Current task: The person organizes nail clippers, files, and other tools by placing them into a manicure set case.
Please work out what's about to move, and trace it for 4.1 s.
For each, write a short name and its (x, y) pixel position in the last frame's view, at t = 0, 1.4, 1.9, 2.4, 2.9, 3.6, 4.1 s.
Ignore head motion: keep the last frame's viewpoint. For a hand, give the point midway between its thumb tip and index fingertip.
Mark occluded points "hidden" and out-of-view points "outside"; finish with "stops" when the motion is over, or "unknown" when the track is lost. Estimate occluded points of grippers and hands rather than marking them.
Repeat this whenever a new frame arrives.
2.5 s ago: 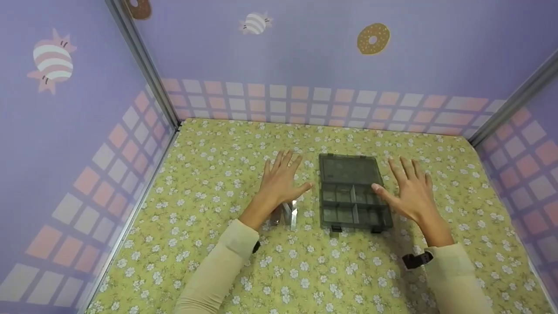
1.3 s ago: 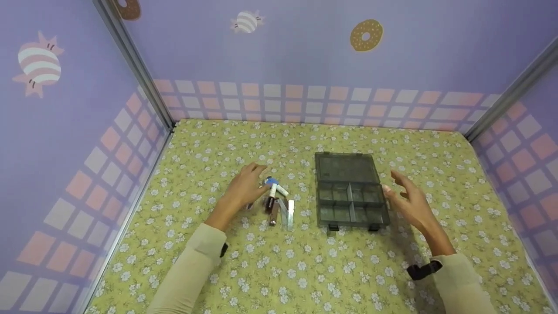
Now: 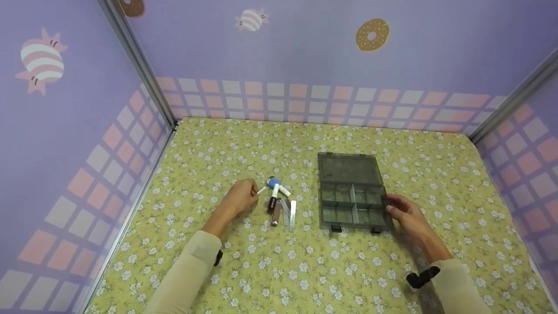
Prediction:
pointed silver nail file: (261, 190) (347, 208) (349, 212) (340, 218) stops
dark red nail polish bottle: (274, 198) (274, 198) (274, 198) (274, 198) (274, 198) (273, 197) (300, 186)
left hand: (255, 189) (340, 205) (342, 208) (312, 194) (274, 185) (269, 194) (298, 184)

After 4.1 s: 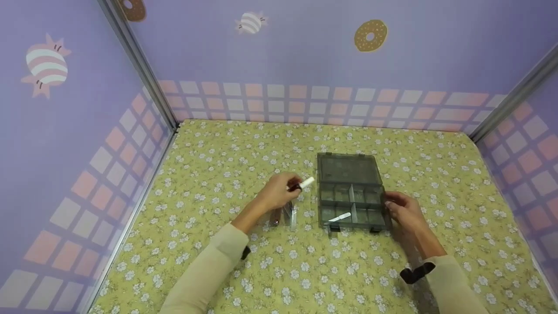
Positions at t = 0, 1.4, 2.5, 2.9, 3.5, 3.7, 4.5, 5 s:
dark red nail polish bottle: (301, 186) (336, 192) stops
blue nail polish bottle: hidden hidden (281, 183) (299, 180) (335, 186) (340, 189) (336, 197) (337, 197)
left hand: (299, 184) (306, 178) (277, 181) (293, 179) (327, 185) (332, 187) (321, 185) (329, 189)

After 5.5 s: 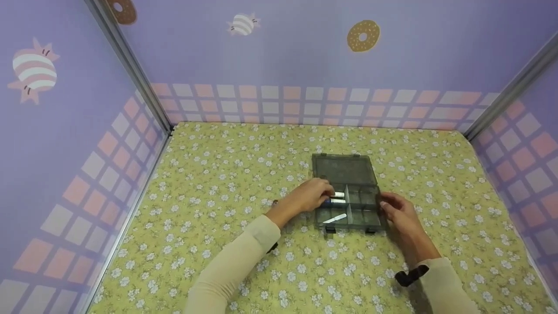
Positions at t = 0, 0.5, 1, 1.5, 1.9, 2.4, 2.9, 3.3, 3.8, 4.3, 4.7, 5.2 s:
slim metal manicure tool: hidden hidden hidden hidden hidden hidden hidden (284, 200) (328, 190) (360, 188) (367, 191) (370, 196)
shiny silver nail file: (290, 218) (290, 218) (290, 218) (292, 220) (295, 221) (301, 225) stops
left hand: (328, 192) (296, 185) (283, 189) (281, 201) (280, 206) (277, 208) (277, 208) (280, 199) (315, 188) (344, 186) (354, 188) (356, 192)

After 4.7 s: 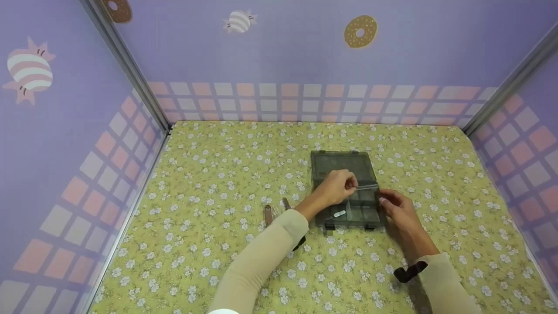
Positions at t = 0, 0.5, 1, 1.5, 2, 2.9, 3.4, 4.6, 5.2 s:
flat gray metal file: (282, 220) (282, 220) (282, 220) (282, 220) (282, 220) (285, 219) (288, 221) (346, 186) (369, 190)
left hand: (352, 185) (355, 188) (341, 180) (310, 187) (292, 199) (277, 212) (279, 211) (334, 184) (357, 188)

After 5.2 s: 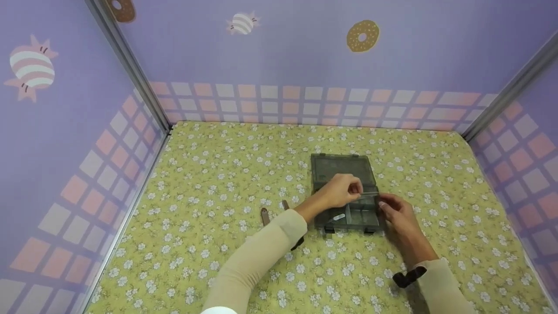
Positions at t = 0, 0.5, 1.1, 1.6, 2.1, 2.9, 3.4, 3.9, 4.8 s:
shiny silver nail file: (300, 225) (300, 225) (300, 225) (300, 227) (303, 225) (306, 203) (340, 193) (362, 191) (360, 194)
left hand: (357, 191) (358, 191) (315, 195) (298, 216) (294, 217) (300, 207) (328, 191) (350, 189) (345, 187)

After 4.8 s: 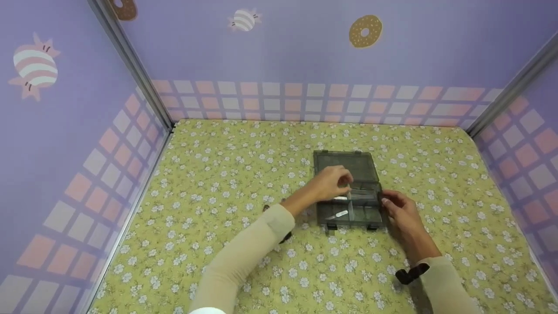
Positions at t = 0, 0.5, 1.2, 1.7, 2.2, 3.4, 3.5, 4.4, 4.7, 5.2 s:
small metallic nail clipper: hidden (283, 209) (283, 208) (289, 210) (291, 209) (356, 197) (359, 198) (366, 218) stops
left hand: (348, 183) (301, 188) (283, 201) (285, 207) (287, 207) (348, 195) (352, 196) (362, 201) (347, 197) (305, 190)

